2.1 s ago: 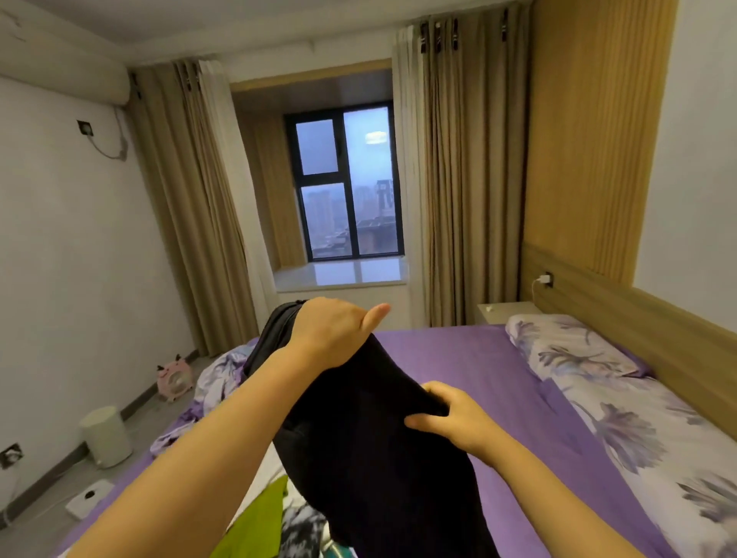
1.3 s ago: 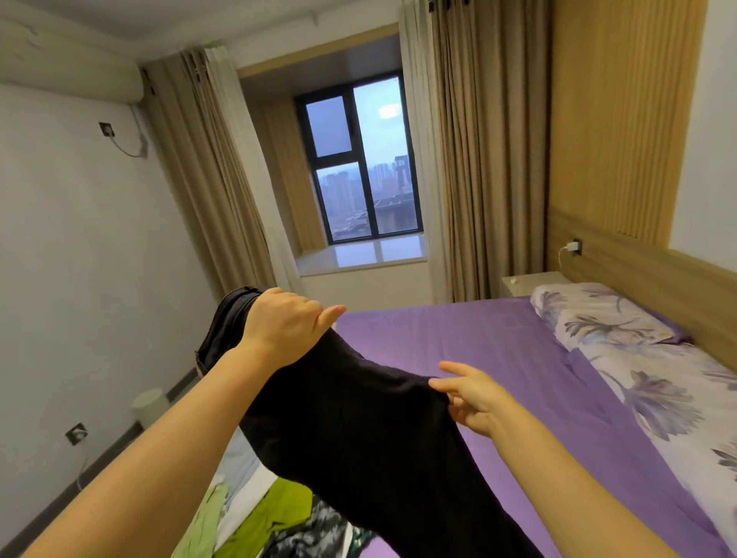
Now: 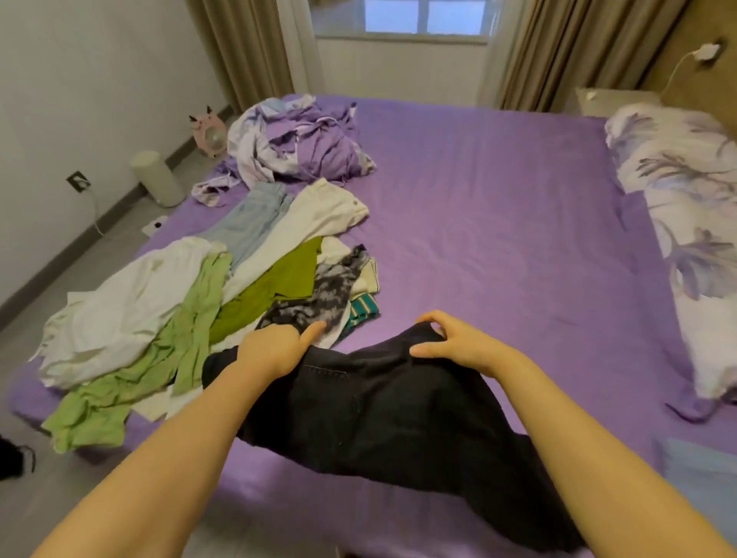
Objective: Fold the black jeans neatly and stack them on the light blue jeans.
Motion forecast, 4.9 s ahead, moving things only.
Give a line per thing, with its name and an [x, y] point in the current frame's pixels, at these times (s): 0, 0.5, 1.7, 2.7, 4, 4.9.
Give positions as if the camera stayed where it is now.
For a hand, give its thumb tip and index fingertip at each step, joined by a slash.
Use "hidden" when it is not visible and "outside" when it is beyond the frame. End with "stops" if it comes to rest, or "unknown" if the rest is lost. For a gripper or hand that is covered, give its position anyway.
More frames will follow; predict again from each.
black jeans: [415, 420] [366, 418] [356, 420] [400, 433] [391, 395] [375, 422]
left hand: [316, 324]/[299, 342] [300, 386]/[273, 402] [331, 420]/[329, 367] [400, 404]/[410, 383] [398, 367]/[393, 344] [408, 415]/[406, 395]
right hand: [409, 348]/[411, 325] [371, 404]/[374, 397] [374, 396]/[370, 366] [429, 439]/[437, 417] [395, 347]/[393, 341] [449, 439]/[452, 434]

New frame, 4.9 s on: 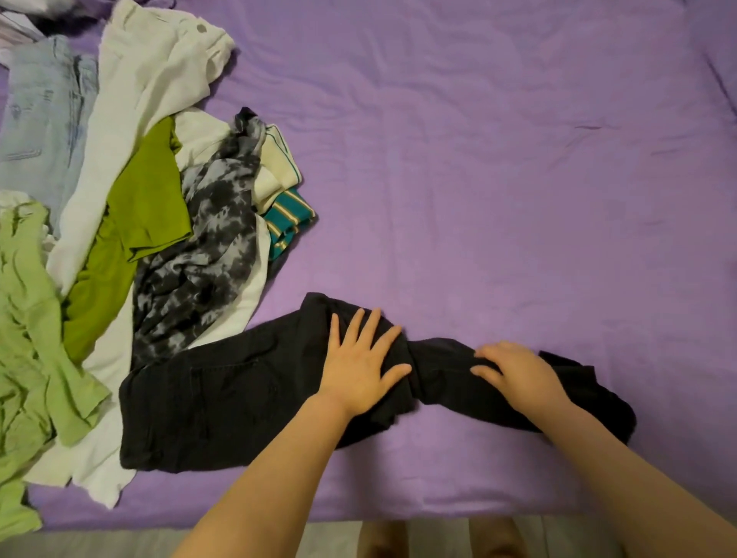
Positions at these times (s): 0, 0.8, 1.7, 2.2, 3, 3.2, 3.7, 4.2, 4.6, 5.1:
black jeans: [363, 385] [414, 363] [495, 312] [605, 355] [620, 337] [616, 336] [557, 353] [521, 353] [469, 355] [433, 368]
left hand: [406, 362]/[394, 325] [473, 319]/[470, 290] [674, 265]/[655, 271] [732, 286]/[705, 289] [712, 246]/[705, 249] [715, 251]/[716, 261] [631, 279]/[623, 269] [586, 276]/[569, 272] [498, 293]/[483, 293] [483, 290]/[454, 283]
right hand: [471, 363]/[470, 350] [548, 333]/[544, 304] [681, 307]/[680, 294] [733, 317]/[725, 290] outside outside [711, 357]/[733, 343] [706, 284]/[713, 299] [710, 289]/[724, 277] [567, 302]/[577, 270]

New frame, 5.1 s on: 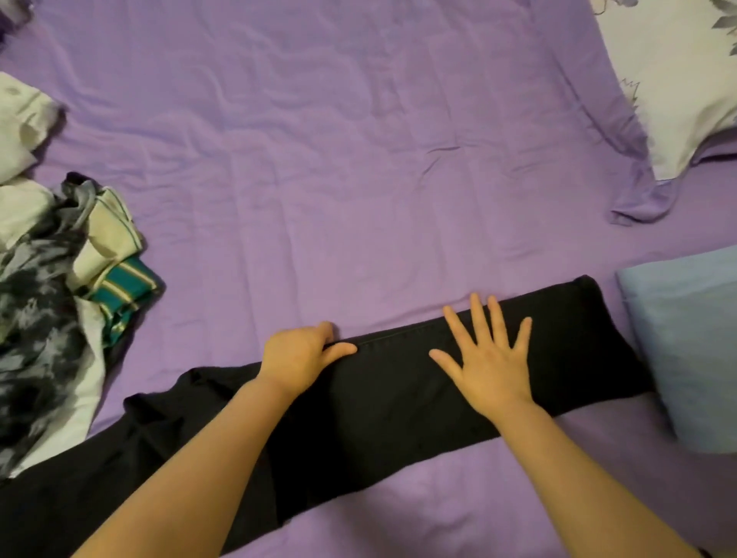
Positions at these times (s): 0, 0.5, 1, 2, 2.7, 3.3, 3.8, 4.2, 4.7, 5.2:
black jeans: [317, 437] [303, 432] [287, 438] [255, 482] [331, 437] [324, 430] [324, 430] [324, 430] [301, 431] [306, 426]
left hand: [352, 346]/[328, 338] [286, 367]/[272, 352] [252, 360]/[243, 359] [338, 302]/[347, 271] [460, 389]/[432, 337] [445, 384]/[422, 335] [317, 414]/[301, 370] [219, 444]/[185, 404] [213, 461]/[183, 411] [168, 506]/[141, 460]
right hand: [437, 350]/[452, 308] [356, 389]/[370, 345] [286, 430]/[299, 384] [432, 334]/[429, 337] [606, 333]/[621, 298] [515, 359]/[515, 320] [371, 396]/[385, 341] [227, 416]/[221, 373] [180, 366]/[195, 353] [182, 475]/[168, 422]

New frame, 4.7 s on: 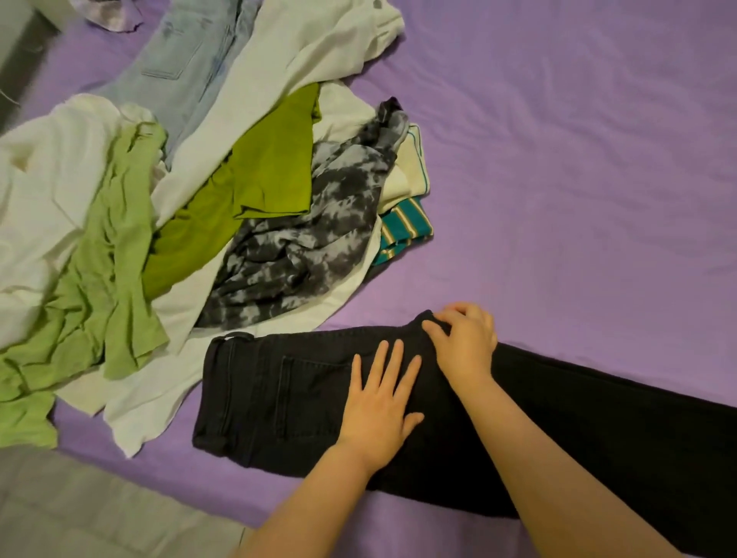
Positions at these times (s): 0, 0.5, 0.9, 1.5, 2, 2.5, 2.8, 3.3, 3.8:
black jeans: [507, 431] [501, 427] [501, 427] [469, 428] [481, 444] [612, 473] [636, 466] stops
left hand: [419, 413]/[410, 356] [363, 429]/[352, 377] [337, 405]/[328, 349] [240, 385]/[230, 381] [203, 346]/[285, 348] [472, 389]/[503, 408] [447, 411]/[429, 376] [457, 413]/[430, 385] [450, 401]/[413, 382]
right hand: [430, 317]/[437, 311] [393, 412]/[397, 359] [366, 393]/[382, 343] [301, 432]/[294, 364] [294, 344]/[297, 329] [499, 433]/[523, 399] [613, 471]/[632, 450] [601, 469]/[631, 419] [531, 457]/[559, 403]

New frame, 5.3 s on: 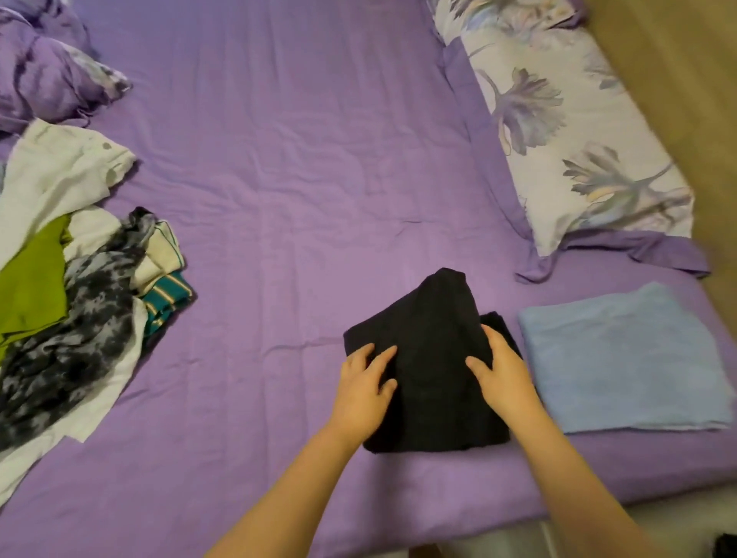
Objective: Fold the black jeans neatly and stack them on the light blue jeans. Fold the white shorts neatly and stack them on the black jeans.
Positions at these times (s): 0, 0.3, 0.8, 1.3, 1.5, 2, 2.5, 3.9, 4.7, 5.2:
black jeans: [428, 368] [456, 367] [444, 366] [441, 363] [468, 343] [602, 357] [598, 357] [598, 357] hidden hidden
left hand: [391, 375]/[389, 341] [437, 383]/[435, 347] [434, 386]/[420, 349] [378, 349]/[384, 367] [402, 326]/[410, 341] [554, 338]/[537, 337] [609, 388]/[595, 326] [243, 508]/[235, 485] outside outside
right hand: [468, 356]/[476, 323] [505, 356]/[508, 331] [479, 362]/[503, 331] [505, 338]/[513, 338] [545, 318]/[547, 318] [708, 347]/[716, 349] [657, 358]/[675, 330] [305, 467]/[302, 435] outside outside

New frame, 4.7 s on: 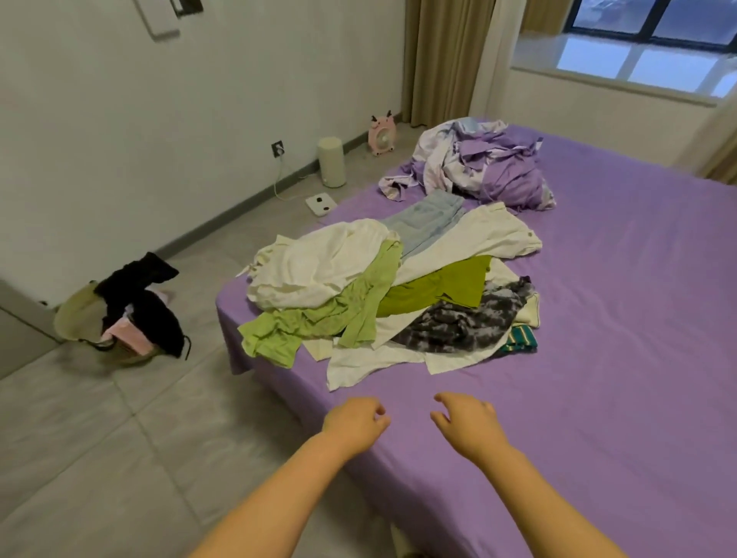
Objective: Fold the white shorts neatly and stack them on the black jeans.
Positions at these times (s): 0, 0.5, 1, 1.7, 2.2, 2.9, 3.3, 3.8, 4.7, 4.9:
white garment with black print: [320, 262] [320, 262] [320, 262] [320, 262] [320, 262] [348, 264] [346, 236] [361, 186] [355, 175] [366, 197]
left hand: [386, 412]/[381, 409] [346, 354]/[344, 358] [288, 304]/[287, 313] [311, 256]/[310, 263] [340, 227]/[340, 233] [347, 224]/[346, 229] [330, 184]/[331, 189] [325, 118]/[330, 127] [393, 92]/[391, 91] [407, 119]/[392, 130]
right hand: [433, 405]/[434, 389] [395, 336]/[394, 327] [345, 292]/[352, 289] [347, 256]/[355, 258] [367, 231]/[371, 241] [379, 228]/[390, 226] [384, 188]/[385, 195] [407, 115]/[410, 137] [403, 41]/[418, 68] [460, 77]/[465, 103]

